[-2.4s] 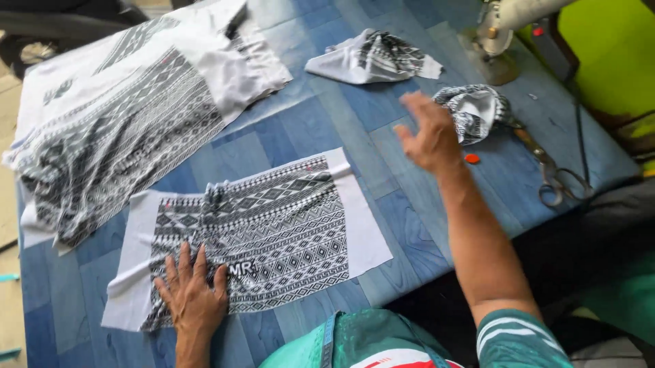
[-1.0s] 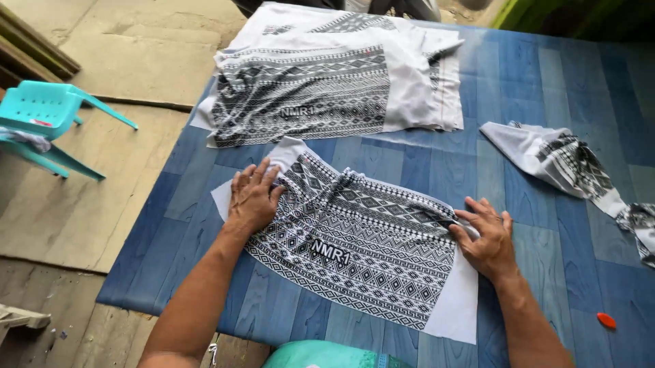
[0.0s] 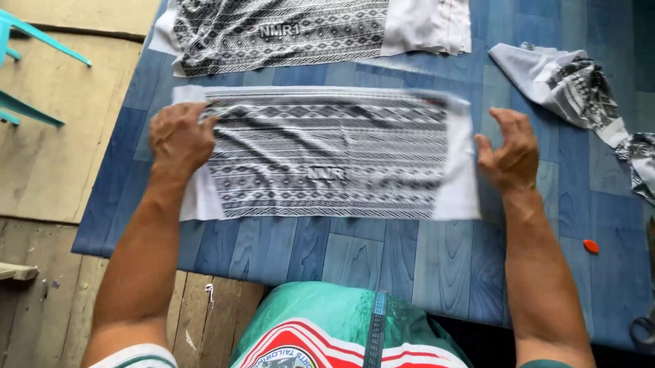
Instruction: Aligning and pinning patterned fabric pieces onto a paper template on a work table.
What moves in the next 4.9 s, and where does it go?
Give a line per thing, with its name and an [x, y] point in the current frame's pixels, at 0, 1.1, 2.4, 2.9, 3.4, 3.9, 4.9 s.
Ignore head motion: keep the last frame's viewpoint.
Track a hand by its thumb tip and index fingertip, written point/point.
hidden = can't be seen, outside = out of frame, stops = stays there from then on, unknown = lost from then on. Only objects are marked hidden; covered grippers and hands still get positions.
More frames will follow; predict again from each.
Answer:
patterned NMR1 fabric panel: [327, 155] [345, 177] stops
patterned NMR1 fabric panel: [292, 29] [292, 29] [302, 4] [308, 21] [308, 22] [308, 24] outside
left hand: [219, 123]/[210, 106] [226, 193]/[222, 156] [179, 23]/[175, 19] [171, 26]/[165, 28] unknown
right hand: [482, 139]/[492, 111] [483, 254]/[489, 243] [497, 254]/[503, 244] [498, 252]/[503, 245] [500, 247]/[504, 242] [501, 248]/[505, 241] [420, 10]/[423, 13]

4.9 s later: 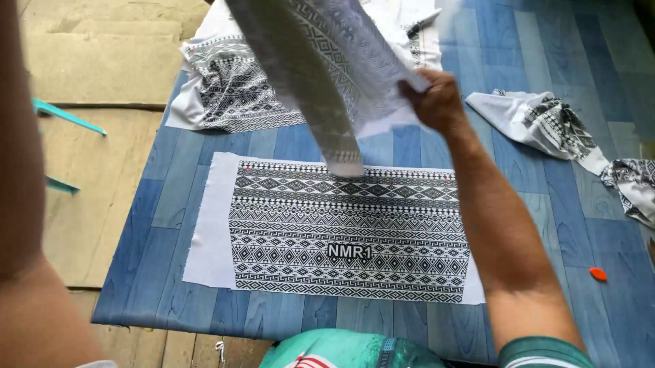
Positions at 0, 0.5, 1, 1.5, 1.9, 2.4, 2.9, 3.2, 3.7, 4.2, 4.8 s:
patterned NMR1 fabric panel: [322, 72] [336, 100] [348, 118] [343, 104] [348, 133] [347, 189] [352, 222] [358, 231] [357, 234] [359, 233] [348, 230]
right hand: [401, 83]/[403, 84] [505, 78]/[502, 70] [521, 80]/[527, 78] [495, 78]/[488, 71] [517, 166]/[517, 158] [500, 245]/[482, 231] [530, 296]/[505, 279] [545, 294]/[523, 282] [538, 299]/[514, 288] [532, 291]/[509, 286] [534, 295]/[512, 281]

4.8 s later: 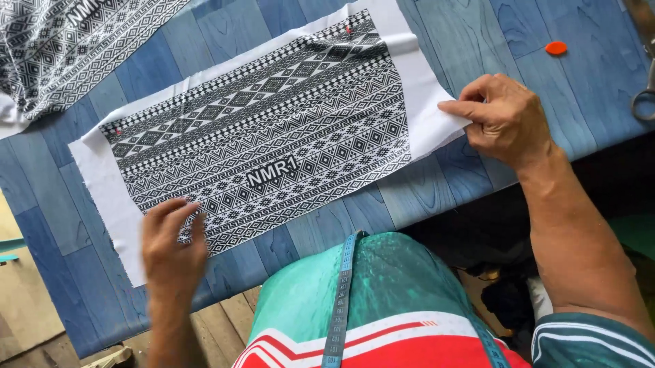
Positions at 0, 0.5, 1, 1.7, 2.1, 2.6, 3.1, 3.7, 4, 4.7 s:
patterned NMR1 fabric panel: [261, 138] [268, 134] [282, 133] [290, 134] [290, 135] [285, 137] [288, 134] [297, 127] stops
left hand: [205, 216]/[199, 204] [403, 170]/[404, 163] [408, 163]/[410, 162] [404, 160]/[405, 163] [410, 161]/[408, 165] [407, 166]/[408, 169] [411, 166]/[410, 168] [380, 97]/[384, 97] [376, 12]/[377, 9] [372, 6]/[370, 1]
right hand: [473, 104]/[443, 102] [468, 112]/[441, 113] [472, 109]/[442, 110] [470, 112]/[443, 108] [468, 114]/[443, 109] [470, 114]/[444, 109] [433, 165]/[421, 160] [431, 171]/[425, 165] stops

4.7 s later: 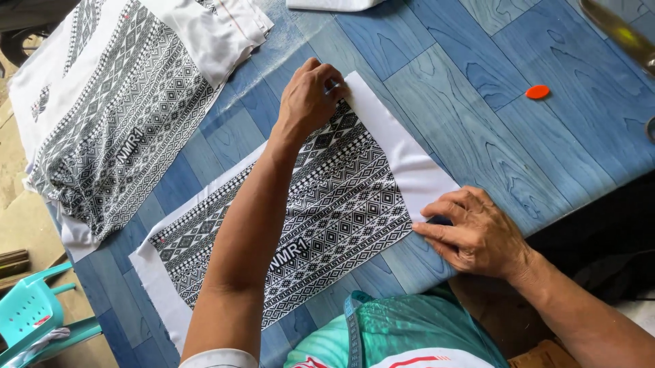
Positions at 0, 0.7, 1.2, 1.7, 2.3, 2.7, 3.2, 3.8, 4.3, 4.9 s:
patterned NMR1 fabric panel: [292, 217] [289, 219] [289, 219] [294, 216] [293, 214] [274, 222] [276, 230] stops
left hand: [343, 88]/[341, 83] [331, 117]/[334, 113] [343, 95]/[347, 92] [323, 110]/[332, 110] [335, 89]/[340, 75] [344, 171]/[344, 141] [178, 261]/[166, 248] [164, 247]/[158, 246] [148, 247]/[141, 239] [156, 255]/[151, 250]
right hand: [423, 236]/[416, 228] [428, 235]/[420, 230] [427, 235]/[421, 229] [426, 233]/[418, 225] [423, 236]/[416, 228] [419, 241]/[409, 231] [362, 164]/[350, 130] [351, 162]/[346, 127] [351, 164]/[345, 129] [357, 159]/[349, 128]

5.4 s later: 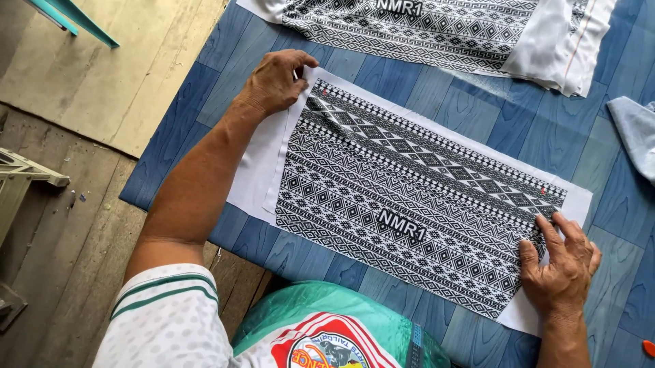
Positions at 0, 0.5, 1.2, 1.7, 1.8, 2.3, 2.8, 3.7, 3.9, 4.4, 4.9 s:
left hand: [307, 83]/[316, 64] [302, 80]/[308, 63] [264, 211]/[269, 202] [265, 201]/[258, 206] [263, 203]/[259, 207] [261, 210]/[256, 217] [242, 194]/[251, 187] [268, 209]/[267, 214] [269, 210]/[266, 215] [267, 205]/[267, 206] [261, 200]/[262, 208]
right hand: [523, 243]/[538, 219] [522, 241]/[540, 217] [524, 239]/[542, 217] [525, 238]/[541, 215] [525, 239]/[541, 215] [527, 240]/[544, 216] [525, 239]/[542, 217] [523, 280]/[544, 255] [523, 280]/[543, 256] [525, 278]/[546, 255] [529, 278]/[548, 256]

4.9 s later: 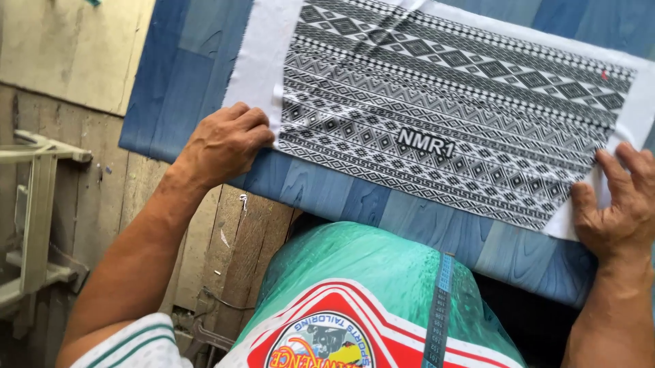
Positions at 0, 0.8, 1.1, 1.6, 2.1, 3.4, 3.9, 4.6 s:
left hand: [263, 135]/[265, 143] [308, 157]/[311, 148] [323, 158]/[327, 152] [376, 179]/[387, 179] [380, 181]/[388, 180] outside outside outside
right hand: [577, 184]/[602, 156] [558, 235]/[565, 225] [556, 230]/[558, 226] [558, 233]/[563, 232] [558, 232]/[558, 233] [554, 214]/[562, 207] stops

